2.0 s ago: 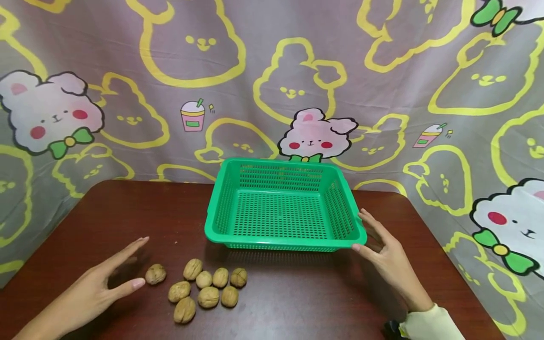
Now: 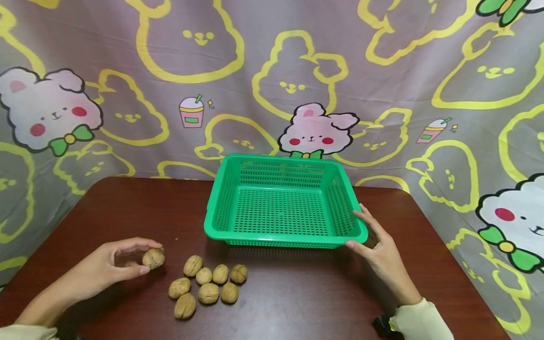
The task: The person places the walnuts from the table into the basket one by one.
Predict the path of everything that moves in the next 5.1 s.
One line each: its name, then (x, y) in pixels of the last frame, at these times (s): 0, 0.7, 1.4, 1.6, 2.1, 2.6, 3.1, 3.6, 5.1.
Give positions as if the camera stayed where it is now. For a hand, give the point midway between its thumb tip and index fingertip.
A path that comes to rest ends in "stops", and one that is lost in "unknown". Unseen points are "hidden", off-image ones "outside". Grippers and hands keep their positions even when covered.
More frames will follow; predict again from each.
brown walnut: (153, 258) (180, 228) (252, 203) (269, 203) (301, 203) (308, 204) (315, 215) (320, 229) (319, 230)
left hand: (155, 256) (181, 226) (252, 203) (270, 204) (301, 205) (310, 207) (317, 218) (322, 231) (170, 252)

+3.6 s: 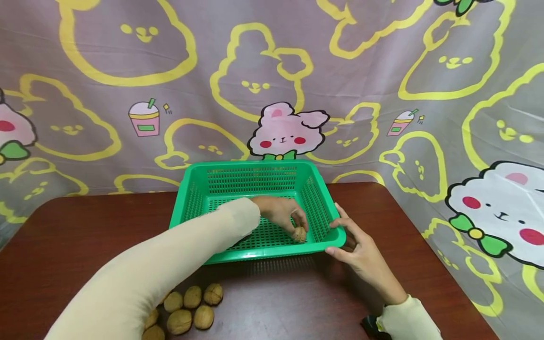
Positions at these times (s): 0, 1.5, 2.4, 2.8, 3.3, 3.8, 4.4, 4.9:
tan walnut: (151, 318) (151, 318) (144, 316) (144, 317) (122, 282) (151, 228) (253, 187) (286, 190)
left hand: (302, 236) (126, 285) (145, 314) (148, 314) (126, 277) (154, 226) (255, 185) (290, 192)

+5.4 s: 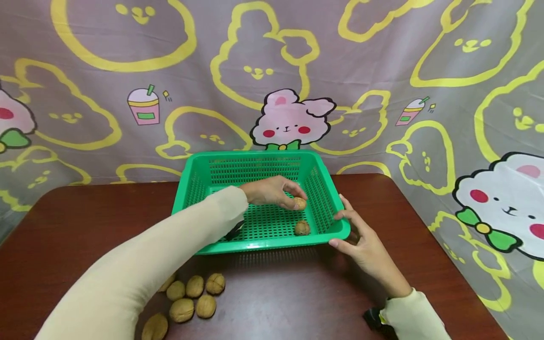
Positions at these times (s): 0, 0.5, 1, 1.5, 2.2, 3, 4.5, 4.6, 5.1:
large oval walnut: (155, 329) (155, 329) (155, 329) (155, 329) (155, 329) (154, 325) (136, 271) (140, 255) (183, 202)
left hand: (302, 206) (302, 212) (298, 207) (269, 195) (162, 256) (152, 316) (139, 265) (143, 251) (188, 200)

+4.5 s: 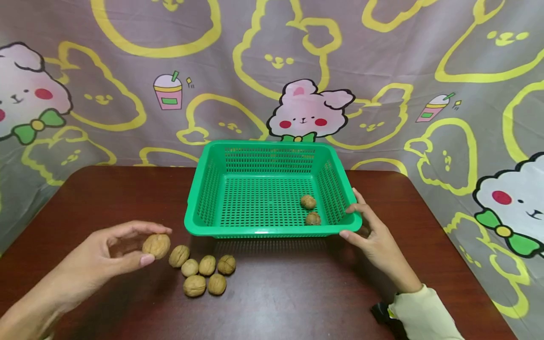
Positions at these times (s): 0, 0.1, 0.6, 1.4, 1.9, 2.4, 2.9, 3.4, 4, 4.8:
large oval walnut: (156, 246) (161, 232) (202, 185) (275, 153) (298, 163) (306, 177) (305, 182) stops
left hand: (159, 242) (163, 229) (206, 184) (277, 151) (301, 162) (311, 178) (310, 183) (307, 178) (273, 207) (146, 266)

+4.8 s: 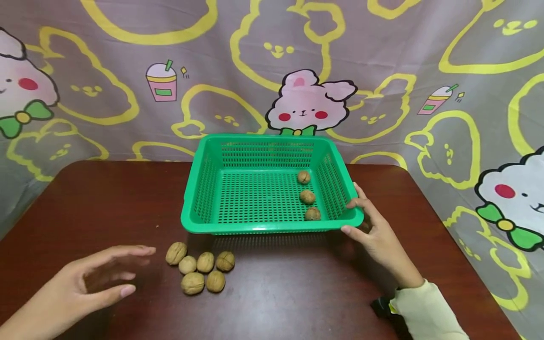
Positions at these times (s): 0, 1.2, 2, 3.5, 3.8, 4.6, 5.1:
oval ridged walnut: (176, 253) (176, 253) (146, 224) (284, 168) (286, 187) (286, 218) (286, 217)
left hand: (142, 266) (181, 253) (151, 221) (287, 171) (289, 190) (291, 221) (291, 221)

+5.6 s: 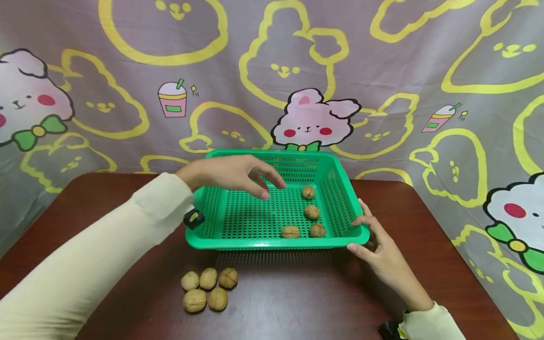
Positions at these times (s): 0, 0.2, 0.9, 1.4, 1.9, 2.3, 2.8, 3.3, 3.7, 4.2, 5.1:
small pale walnut: (190, 280) (190, 280) (190, 280) (190, 280) (190, 280) (191, 279) (179, 279) (150, 242) (192, 205) (254, 188) (291, 201)
left hand: (276, 195) (252, 190) (153, 262) (163, 280) (182, 280) (191, 277) (181, 279) (153, 240) (194, 204) (257, 187) (295, 202)

